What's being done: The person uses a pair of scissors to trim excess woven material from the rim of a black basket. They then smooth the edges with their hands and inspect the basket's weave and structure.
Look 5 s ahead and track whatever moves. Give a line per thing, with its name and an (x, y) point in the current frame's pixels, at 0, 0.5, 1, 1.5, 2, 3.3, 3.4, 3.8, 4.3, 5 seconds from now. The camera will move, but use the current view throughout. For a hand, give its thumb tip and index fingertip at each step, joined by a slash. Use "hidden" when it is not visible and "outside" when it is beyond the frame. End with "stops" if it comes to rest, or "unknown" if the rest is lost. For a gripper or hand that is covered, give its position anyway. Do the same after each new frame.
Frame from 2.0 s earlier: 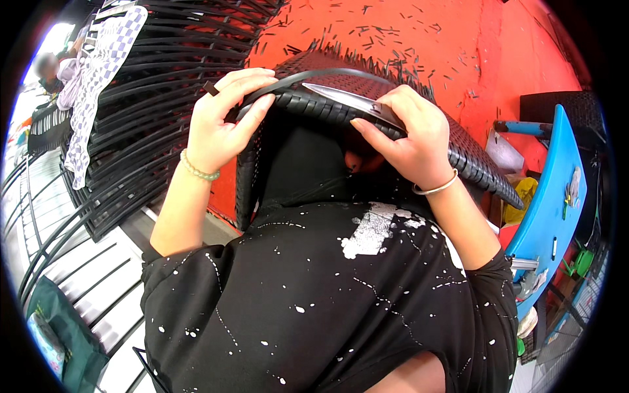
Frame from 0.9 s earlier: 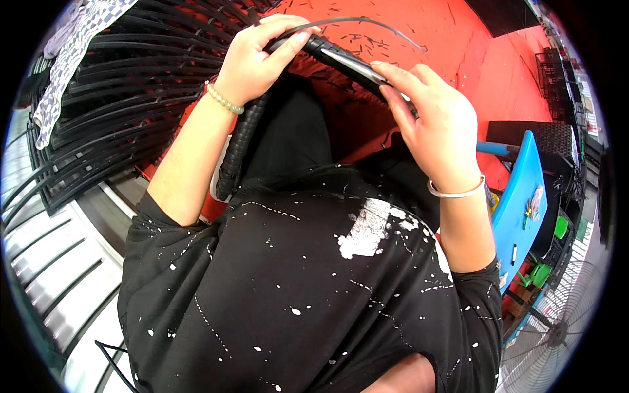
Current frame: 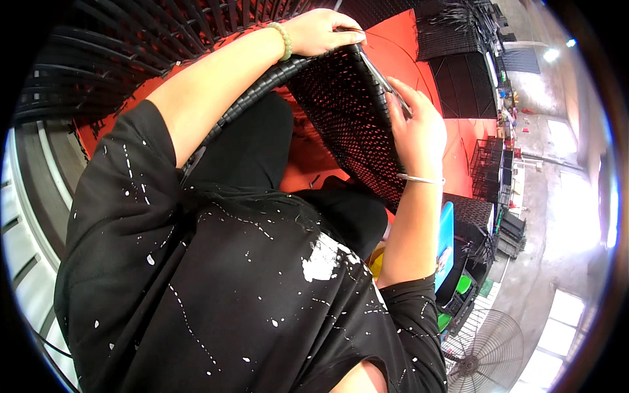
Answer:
black woven rattan basket panel: (339, 110) (338, 108) (340, 104) (340, 105) (344, 105) (348, 100) (356, 105) stops
scissors with pointed steel blades: (381, 81) (390, 74) (377, 38) (375, 42) (391, 35) (407, 95) (420, 106) (405, 100) (401, 96) (399, 97)
loose black rattan strip: (360, 31) (367, 26) (357, 20) (356, 19) (357, 18) (362, 20) (373, 35) (368, 45) (364, 44) (374, 36)
left hand: (363, 39)/(363, 39) (366, 35)/(365, 34) (365, 28)/(364, 31) (366, 27)/(367, 28) (368, 27)/(363, 26) (360, 29)/(356, 25) (363, 43)/(363, 32) (350, 55)/(364, 46) (345, 44)/(355, 33) (345, 26)/(340, 21)
right hand: (390, 96)/(394, 81) (384, 88)/(394, 83) (367, 49)/(372, 42) (367, 51)/(375, 43) (366, 46)/(368, 42) (396, 98)/(403, 113) (409, 109)/(409, 127) (397, 102)/(400, 120) (396, 99)/(395, 113) (396, 101)/(394, 113)

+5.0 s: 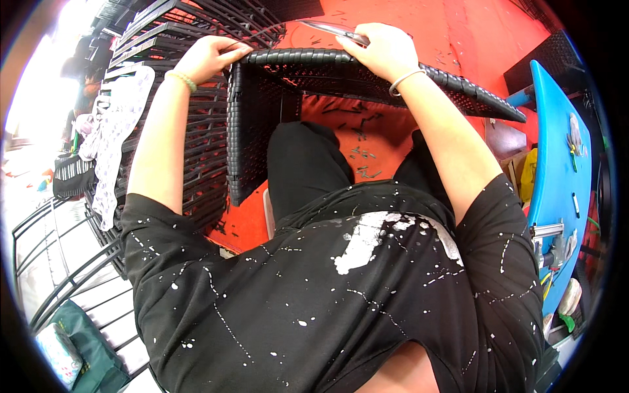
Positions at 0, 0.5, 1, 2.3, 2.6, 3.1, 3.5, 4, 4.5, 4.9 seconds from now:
black woven rattan basket panel: (324, 74) (323, 72) (324, 72) (324, 87) (326, 110) (326, 117) (327, 121) (329, 116) (325, 113) (360, 122)
scissors with pointed steel blades: (341, 33) (340, 28) (345, 35) (361, 61) (376, 98) (383, 112) (383, 114) (380, 107) (380, 104) (520, 92)
loose black rattan strip: (270, 28) (259, 31) (258, 49) (278, 66) (299, 109) (302, 125) (292, 101) (284, 93) (219, 91) hidden
left hand: (246, 53)/(245, 50) (245, 61)/(237, 50) (254, 71)/(252, 49) (259, 94)/(261, 72) (269, 129)/(267, 104) (268, 137)/(257, 102) (260, 134)/(247, 113) (266, 128)/(248, 109) (207, 130)/(202, 110) (150, 155)/(154, 143)
right hand: (339, 40)/(361, 45) (339, 38)/(362, 44) (343, 44)/(363, 49) (362, 72)/(380, 74) (377, 109)/(395, 111) (385, 119)/(395, 117) (386, 120)/(394, 115) (384, 116)/(393, 113) (382, 116)/(390, 110) (516, 111)/(517, 104)

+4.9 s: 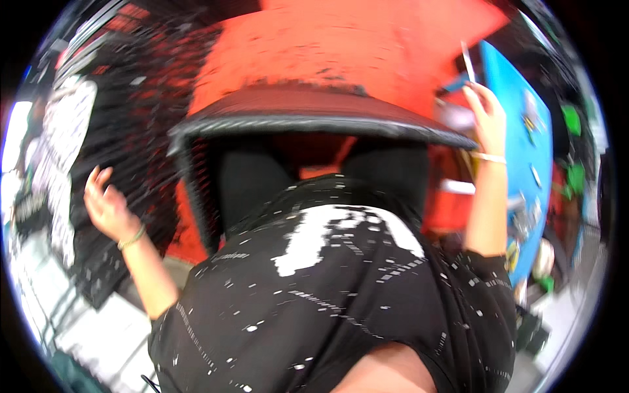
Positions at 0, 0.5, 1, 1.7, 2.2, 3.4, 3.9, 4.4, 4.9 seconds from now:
black woven rattan basket panel: (300, 116) (302, 109) (269, 108) (298, 109) (321, 62) (277, 114) (267, 101) (218, 118) (224, 143)
scissors with pointed steel blades: (470, 71) (511, 179) stops
left hand: (95, 182)/(97, 168) (165, 179)/(167, 177) (150, 187)/(126, 178) (185, 185)/(200, 160) (174, 123)/(196, 108) (175, 135)/(149, 131) (172, 133)/(183, 128) (159, 128)/(173, 130) (150, 149)/(156, 159)
right hand: (466, 89)/(467, 82) (503, 177)/(513, 173) (510, 145)/(522, 145) (283, 194)/(275, 175) (175, 110)/(193, 106) (393, 109)/(385, 100) (386, 93)/(381, 87) (289, 182)/(281, 163) (299, 185)/(287, 185)

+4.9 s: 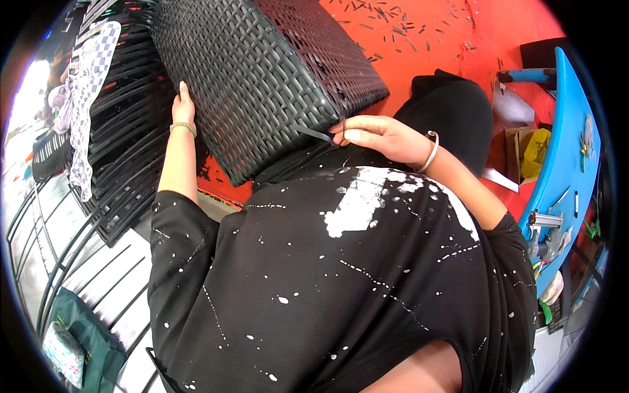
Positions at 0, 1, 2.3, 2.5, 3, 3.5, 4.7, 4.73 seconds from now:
black woven rattan basket panel: (265, 79) (269, 77) (271, 65) (272, 55) (271, 48) (280, 44) (282, 66) (283, 66)
left hand: (181, 81)/(187, 92) (300, 156)/(264, 101) (298, 153)/(264, 103) (295, 155)/(262, 104) (295, 153)/(262, 105) (280, 138)/(250, 91) (264, 55)/(259, 36) (263, 55)/(258, 35)
right hand: (347, 137)/(333, 134) (341, 148)/(342, 150) (547, 273)/(553, 287) (527, 211)/(525, 224) (334, 143)/(320, 89) (334, 143)/(317, 88) (330, 130)/(317, 93) (330, 131)/(316, 93)

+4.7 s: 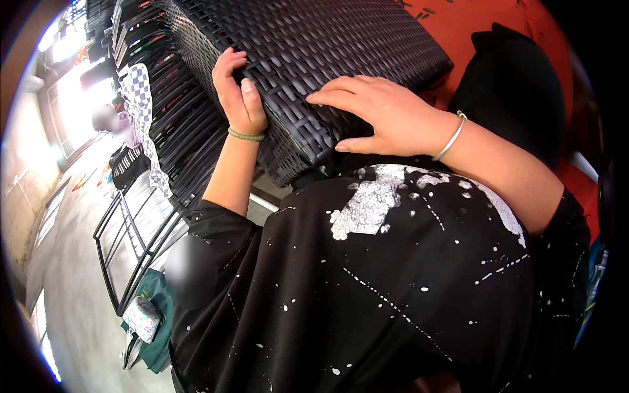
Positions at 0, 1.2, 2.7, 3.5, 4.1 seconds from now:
left hand: (250, 80)/(242, 57) (244, 76)/(241, 66) (248, 87)/(252, 70) (249, 88)/(248, 62) (249, 88)/(257, 67)
right hand: (343, 142)/(317, 105) (354, 143)/(322, 95) stops

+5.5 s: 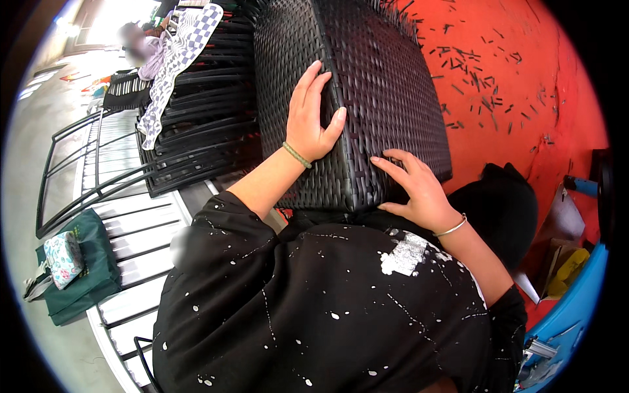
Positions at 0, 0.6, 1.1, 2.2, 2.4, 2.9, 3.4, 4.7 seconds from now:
black woven rattan basket panel: (349, 103) (335, 120) (314, 105) (313, 102) (316, 101) (319, 97) (322, 96) (350, 120)
left hand: (342, 110)/(326, 73) (331, 96)/(327, 72) stops
right hand: (387, 206)/(376, 160) (385, 148)/(385, 137) (339, 73)/(354, 77) (340, 71)/(347, 76) (347, 68)/(349, 75) (344, 65)/(350, 77) (338, 65)/(346, 80) (417, 202)/(425, 198)

